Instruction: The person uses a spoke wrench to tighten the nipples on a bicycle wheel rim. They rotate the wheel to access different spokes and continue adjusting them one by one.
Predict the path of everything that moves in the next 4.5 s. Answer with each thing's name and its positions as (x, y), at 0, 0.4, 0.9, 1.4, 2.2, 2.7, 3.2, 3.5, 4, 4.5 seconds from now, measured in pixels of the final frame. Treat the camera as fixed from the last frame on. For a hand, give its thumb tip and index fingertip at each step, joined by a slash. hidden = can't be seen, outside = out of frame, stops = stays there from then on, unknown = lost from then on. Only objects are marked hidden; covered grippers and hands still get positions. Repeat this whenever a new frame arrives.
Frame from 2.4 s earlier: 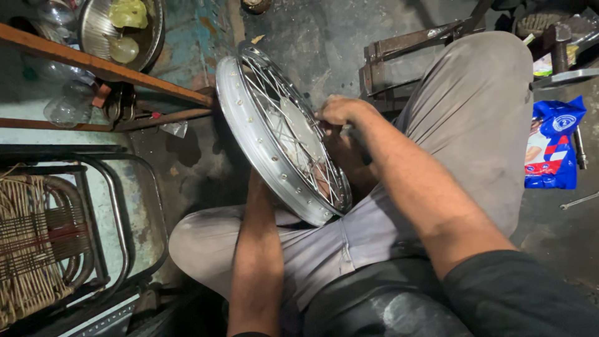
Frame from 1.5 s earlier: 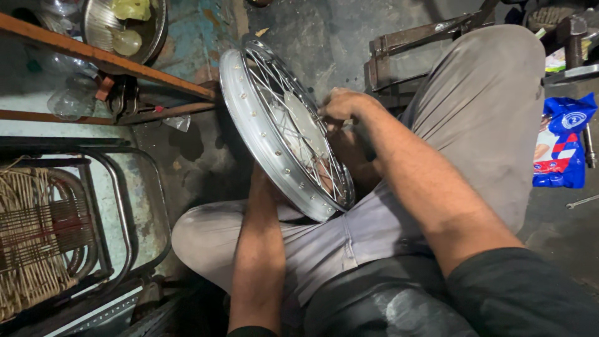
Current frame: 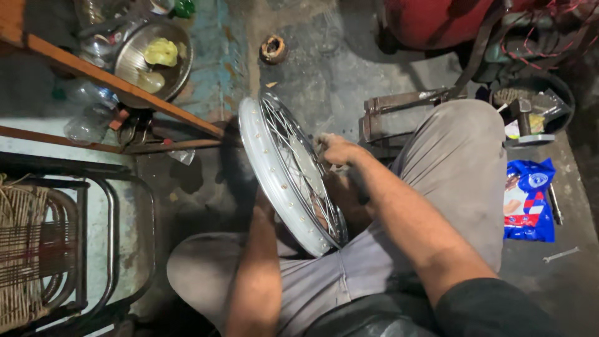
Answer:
silver spoked wheel rim: (292, 174) (294, 174) (293, 176) (295, 175) (294, 172) (292, 174) (291, 173) (292, 173) (302, 170) (324, 163)
left hand: (275, 174)/(280, 167) (274, 168)/(275, 157) (280, 167)/(279, 156) (285, 168)/(284, 159) (284, 165)/(285, 159) (279, 163)/(281, 161) (285, 163)/(287, 161) (283, 163)/(283, 161) (287, 171)/(286, 170) (293, 176)/(295, 178)
right hand: (319, 159)/(316, 150) (318, 154)/(316, 151) (318, 157)/(315, 149) (319, 157)/(316, 150) (319, 157)/(322, 157) (319, 158)/(319, 161) (317, 159)/(319, 166) (319, 159)/(317, 166) (328, 160)/(326, 164) (343, 158)/(336, 152)

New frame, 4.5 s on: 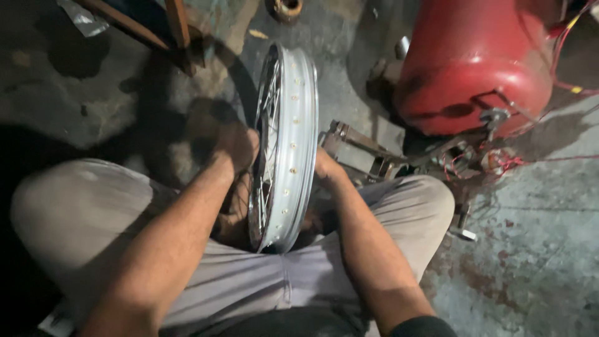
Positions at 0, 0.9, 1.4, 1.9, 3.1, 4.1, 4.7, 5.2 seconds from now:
silver spoked wheel rim: (284, 150) (280, 144) (274, 147) (268, 138) (275, 132) (264, 132) (260, 141) (266, 143)
left hand: (250, 142)/(248, 144) (249, 144)/(248, 145) (246, 141)/(246, 137) (247, 140)/(247, 134) (278, 133)/(279, 122) (254, 133)/(251, 129) (234, 137)/(231, 135) (243, 145)/(235, 140)
right hand: (300, 157)/(295, 146) (295, 153)/(291, 147) (297, 148)/(289, 149) (297, 145)/(291, 149) (299, 143)/(293, 147) (299, 138)/(295, 149) (294, 140)/(289, 149) (295, 147)/(289, 152)

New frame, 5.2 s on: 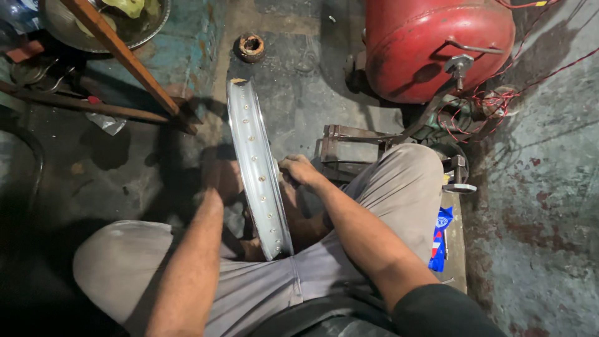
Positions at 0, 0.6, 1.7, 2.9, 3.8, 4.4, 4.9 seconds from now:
silver spoked wheel rim: (258, 168) (256, 171) (253, 166) (252, 153) (253, 157) (254, 157) (261, 166)
left hand: (242, 178)/(234, 177) (244, 166)/(244, 168) (243, 173)/(244, 169) (249, 161)/(245, 157) (244, 165)/(242, 166) (238, 157)/(239, 156) (219, 151)/(218, 139)
right hand: (281, 162)/(279, 168) (281, 164)/(277, 171) (281, 154)/(286, 171) (279, 154)/(279, 160) (280, 149)/(285, 162) (281, 147)/(288, 160) (388, 237)/(388, 228)

